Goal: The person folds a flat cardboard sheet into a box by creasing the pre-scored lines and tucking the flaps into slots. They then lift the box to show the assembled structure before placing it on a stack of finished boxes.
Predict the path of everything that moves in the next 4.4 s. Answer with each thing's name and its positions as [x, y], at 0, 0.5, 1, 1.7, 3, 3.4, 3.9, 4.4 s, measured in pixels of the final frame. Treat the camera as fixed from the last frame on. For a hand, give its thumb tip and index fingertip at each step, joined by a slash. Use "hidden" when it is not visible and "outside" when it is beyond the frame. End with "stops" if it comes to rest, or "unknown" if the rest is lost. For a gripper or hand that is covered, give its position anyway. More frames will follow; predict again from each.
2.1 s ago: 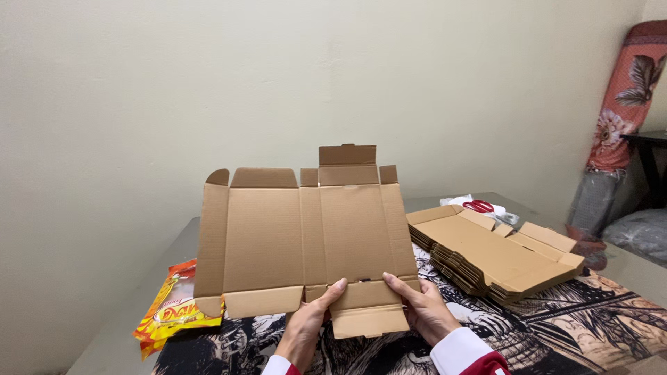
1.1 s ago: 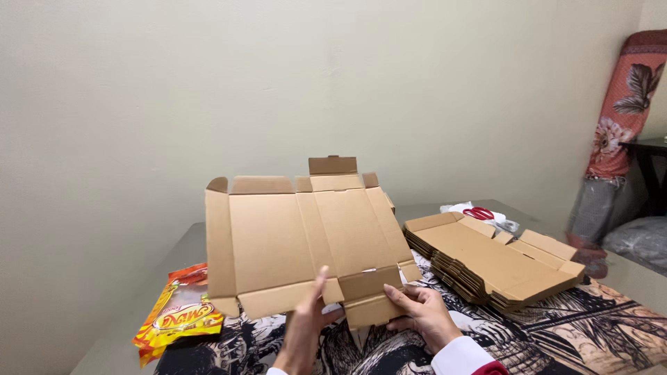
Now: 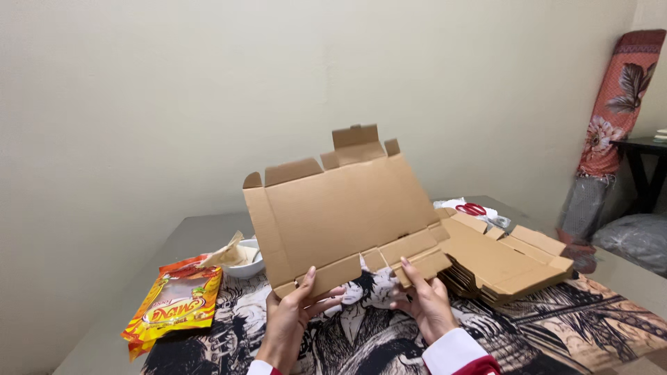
flat die-cut cardboard box sheet: [342, 216] [353, 213] [355, 215] [376, 224] [397, 227] [382, 220] [356, 205] [354, 213]
left hand: [315, 274]/[307, 276] [319, 280]/[313, 271] [332, 293]/[318, 281] [338, 295]/[329, 280] [341, 286]/[346, 290] [347, 300]/[345, 295] [351, 299]/[342, 288] [338, 286]/[317, 274]
right hand: [403, 264]/[420, 269] [408, 261]/[406, 267] [417, 259]/[422, 265] [395, 264]/[396, 277] [395, 273]/[399, 269] [403, 267]/[411, 272] [375, 290]/[373, 289] [402, 268]/[403, 256]

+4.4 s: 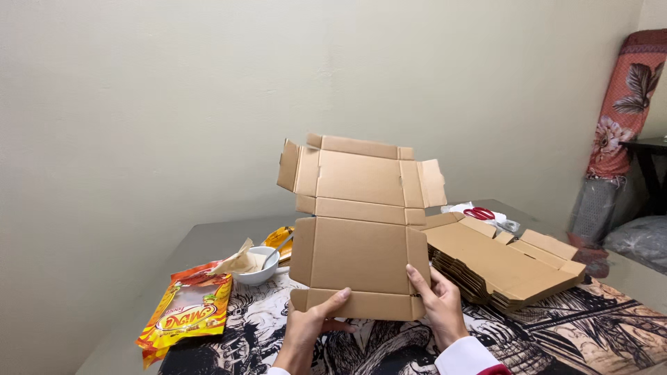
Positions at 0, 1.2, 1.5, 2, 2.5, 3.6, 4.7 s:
flat die-cut cardboard box sheet: [361, 217] [357, 205] [354, 205] [359, 201] [358, 202] [337, 219] [313, 237]
left hand: [347, 289]/[325, 278] [347, 290]/[346, 284] [345, 293]/[345, 285] [347, 293]/[346, 286] [349, 293]/[348, 284] [363, 300]/[358, 303] [360, 297]/[359, 295]
right hand: [409, 271]/[410, 259] [422, 265]/[419, 262] [420, 265]/[419, 260] [421, 266]/[419, 266] [416, 270]/[438, 281] [392, 275]/[404, 280] [391, 277]/[390, 285]

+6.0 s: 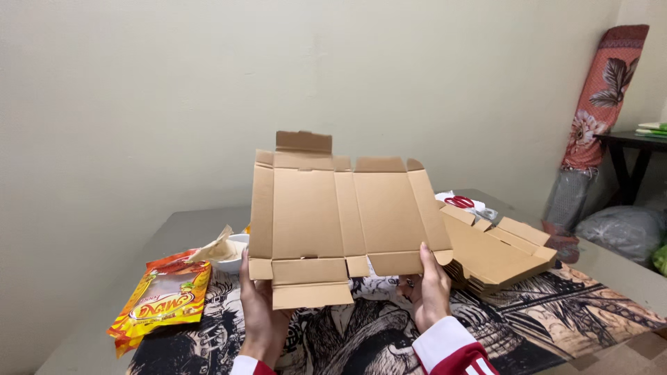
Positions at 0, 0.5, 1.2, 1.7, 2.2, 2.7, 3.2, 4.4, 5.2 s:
flat die-cut cardboard box sheet: [346, 215] [350, 223] [359, 228] [362, 228] [357, 233] [345, 214] [329, 212] [319, 211] [316, 200]
left hand: [245, 257]/[278, 244] [289, 263]/[292, 251] [304, 262]/[315, 258] [324, 278]/[326, 275] [345, 302]/[331, 279] [333, 284]/[322, 273] [356, 305]/[347, 300] [351, 298]/[352, 309] [328, 274]/[334, 276]
right hand: [425, 246]/[414, 249] [422, 248]/[423, 256] [410, 249]/[421, 254] [393, 257]/[398, 254] [377, 271]/[376, 268] [376, 272]/[373, 279] [388, 263]/[385, 261] [382, 265]/[381, 261] [375, 271]/[369, 267]

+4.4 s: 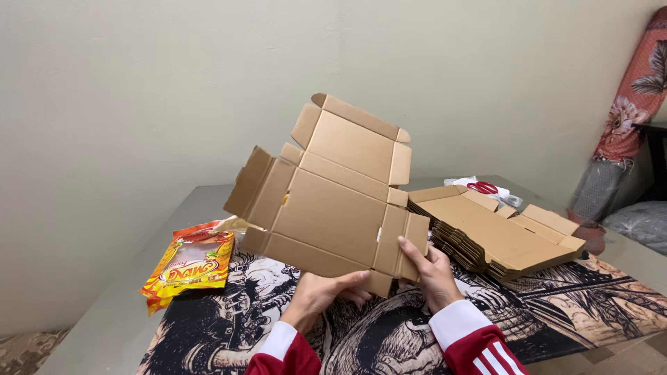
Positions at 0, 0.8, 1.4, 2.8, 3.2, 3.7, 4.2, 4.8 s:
flat die-cut cardboard box sheet: [340, 187] [337, 176] [351, 177] [373, 180] [368, 181] [348, 177] [364, 177] [368, 182]
left hand: [369, 273]/[369, 285] [347, 249]/[353, 252] [337, 248]/[349, 240] [359, 259]/[354, 250] [350, 256]/[340, 246] [320, 246]/[330, 239] [339, 243]/[339, 249] [308, 232]/[346, 222]
right hand: [401, 244]/[399, 240] [393, 250]/[386, 246] [408, 242]/[408, 243] [397, 245]/[405, 244] [398, 246]/[397, 244] [436, 229]/[410, 235] [415, 238]/[409, 232] [425, 240]/[423, 235]

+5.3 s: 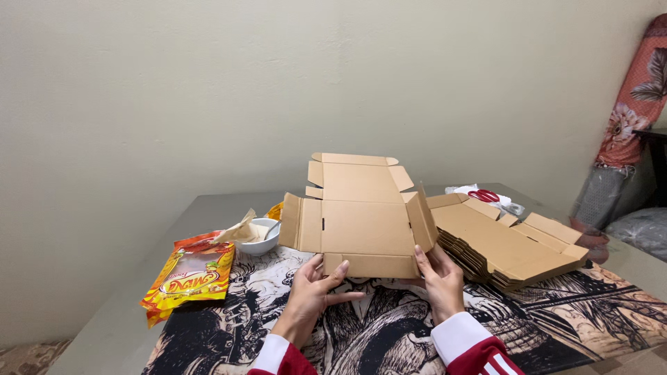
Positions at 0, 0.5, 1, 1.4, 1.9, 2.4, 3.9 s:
flat die-cut cardboard box sheet: [362, 205] [354, 201] [356, 193] [360, 194] [359, 194] [363, 222] [345, 238]
left hand: [346, 264]/[322, 252] [326, 256]/[327, 248] [332, 252]/[334, 250] [335, 254]/[340, 250] [330, 256]/[338, 254] [322, 272]/[316, 264] [299, 264]/[307, 260]
right hand: [417, 251]/[427, 234] [412, 250]/[416, 229] [407, 249]/[415, 228] [414, 251]/[427, 230] [412, 249]/[416, 234] [414, 268]/[415, 245] [412, 281]/[409, 257]

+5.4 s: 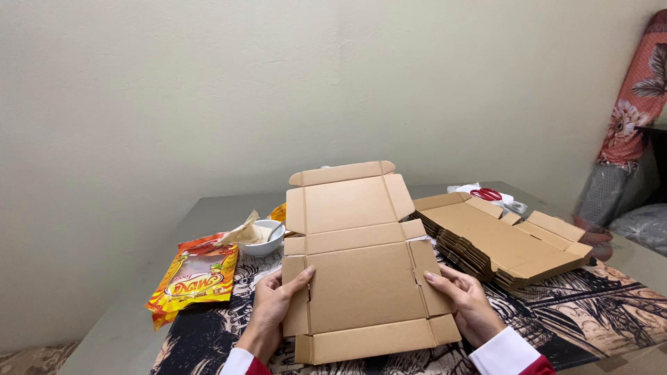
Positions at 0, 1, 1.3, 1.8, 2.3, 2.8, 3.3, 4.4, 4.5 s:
flat die-cut cardboard box sheet: [356, 250] [367, 270] [367, 271] [367, 271] [361, 276] [366, 281] [367, 285] [365, 288] [367, 291]
left hand: [313, 270]/[312, 264] [323, 276]/[322, 267] [322, 275]/[319, 264] [321, 276]/[317, 258] [315, 265]/[306, 260] [319, 272]/[316, 257] [321, 274]/[320, 257] [316, 278]/[310, 243] [318, 279]/[313, 244]
right hand: [430, 276]/[423, 264] [427, 270]/[417, 256] [427, 270]/[417, 254] [429, 272]/[426, 243] [429, 278]/[428, 252] [424, 283]/[425, 238] [427, 289]/[418, 243] [419, 288]/[424, 240] [420, 286]/[425, 241]

